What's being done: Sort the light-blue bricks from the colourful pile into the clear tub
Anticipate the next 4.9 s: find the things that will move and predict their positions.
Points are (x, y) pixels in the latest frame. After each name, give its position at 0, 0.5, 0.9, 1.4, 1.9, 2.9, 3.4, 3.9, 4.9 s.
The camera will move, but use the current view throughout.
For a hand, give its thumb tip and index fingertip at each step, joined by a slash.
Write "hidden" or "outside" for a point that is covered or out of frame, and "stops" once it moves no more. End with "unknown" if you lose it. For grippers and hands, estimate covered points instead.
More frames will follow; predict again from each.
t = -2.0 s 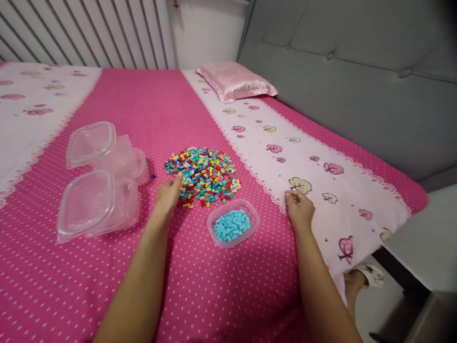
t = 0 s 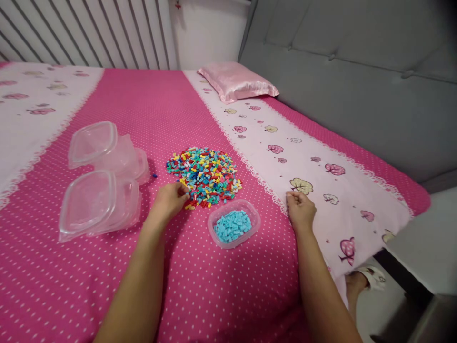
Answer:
left hand: (188, 197)/(187, 197) (184, 201)/(187, 199) (185, 196)/(184, 197) (189, 183)/(190, 179) (194, 194)/(196, 192) (194, 195)/(195, 192) (192, 197)/(195, 194) (192, 187)/(191, 187) (196, 187)/(197, 183)

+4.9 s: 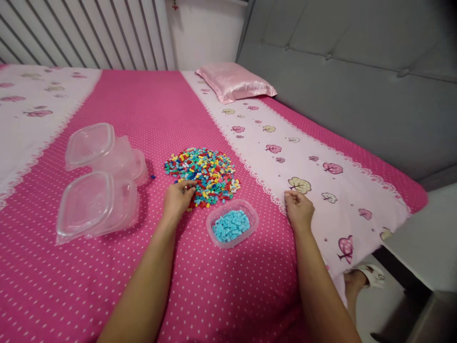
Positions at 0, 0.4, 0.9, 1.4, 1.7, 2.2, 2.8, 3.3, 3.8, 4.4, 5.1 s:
left hand: (194, 188)/(195, 183) (195, 191)/(196, 184) (195, 192)/(197, 184) (195, 192)/(195, 187) (194, 192)/(192, 188) (196, 192)/(190, 192) (193, 176)/(182, 186) (194, 178)/(193, 184) unknown

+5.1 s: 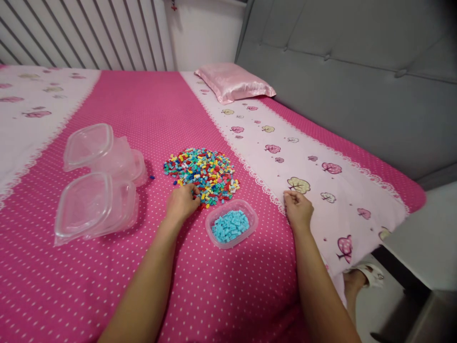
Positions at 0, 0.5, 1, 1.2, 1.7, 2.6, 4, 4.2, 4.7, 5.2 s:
handful of light-blue bricks: hidden (185, 190) (186, 191) (199, 194) (225, 211) hidden hidden hidden hidden hidden
left hand: (197, 198)/(198, 196) (200, 190)/(194, 189) (189, 183)/(190, 177) (198, 180)/(208, 176) (222, 183)/(240, 189) (188, 204)/(195, 201) (190, 204)/(196, 202) (191, 205)/(194, 206) (192, 206)/(195, 206) (199, 190)/(194, 190)

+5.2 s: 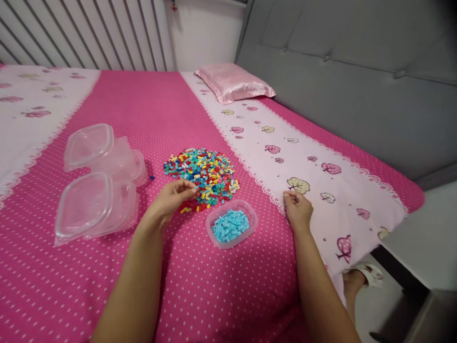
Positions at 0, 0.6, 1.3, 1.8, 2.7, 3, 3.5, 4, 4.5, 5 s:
handful of light-blue bricks: hidden hidden hidden (183, 187) hidden hidden (185, 190) (187, 188) (189, 186) (191, 184)
left hand: (199, 190)/(195, 190) (196, 191)/(192, 190) (199, 199)/(198, 199) (185, 183)/(185, 177) (194, 197)/(195, 194) (197, 196)/(196, 197) (192, 177)/(191, 179) (197, 178)/(200, 179) (203, 188)/(205, 182) (203, 181)/(201, 179)

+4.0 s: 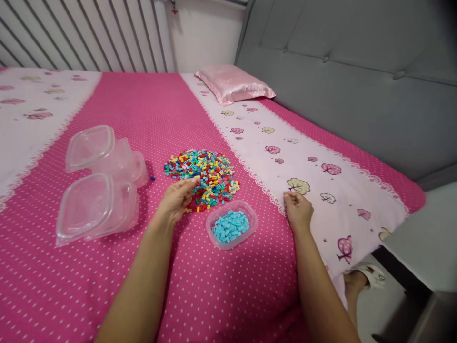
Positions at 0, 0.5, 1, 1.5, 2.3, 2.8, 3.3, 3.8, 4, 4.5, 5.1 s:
handful of light-blue bricks: (188, 189) (190, 187) (192, 185) (188, 187) hidden hidden (191, 188) (202, 189) (209, 191) (225, 207) hidden
left hand: (197, 179)/(200, 180) (204, 189)/(205, 182) (203, 182)/(201, 180) (183, 177)/(192, 175) (206, 194)/(207, 188) (208, 194)/(208, 188) (212, 186)/(209, 181) (204, 182)/(211, 172) (204, 175)/(218, 173) (226, 183)/(240, 189) (189, 162)/(198, 168)

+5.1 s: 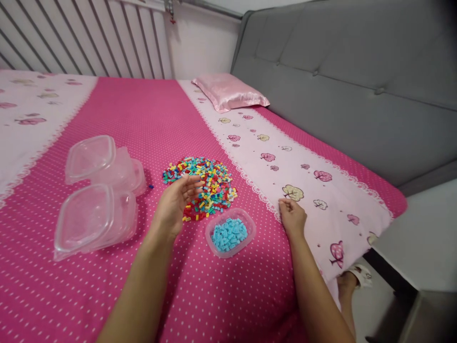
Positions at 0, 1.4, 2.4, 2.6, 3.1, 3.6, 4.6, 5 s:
light-blue brick: hidden hidden (202, 150) (202, 150) (205, 156) (215, 144) (199, 178) (199, 178)
left hand: (192, 173)/(200, 179) (191, 178)/(179, 172) (196, 177)/(191, 169) (194, 176)/(188, 169) (191, 175)/(188, 169) (177, 167)/(194, 162) (182, 170)/(201, 169) (182, 170)/(201, 169)
right hand: (281, 202)/(280, 201) (205, 170)/(204, 161) (222, 166)/(217, 163) (218, 156)/(213, 154) (208, 158)/(204, 158) (220, 150)/(219, 150) (229, 165)/(224, 162) (226, 168)/(222, 166)

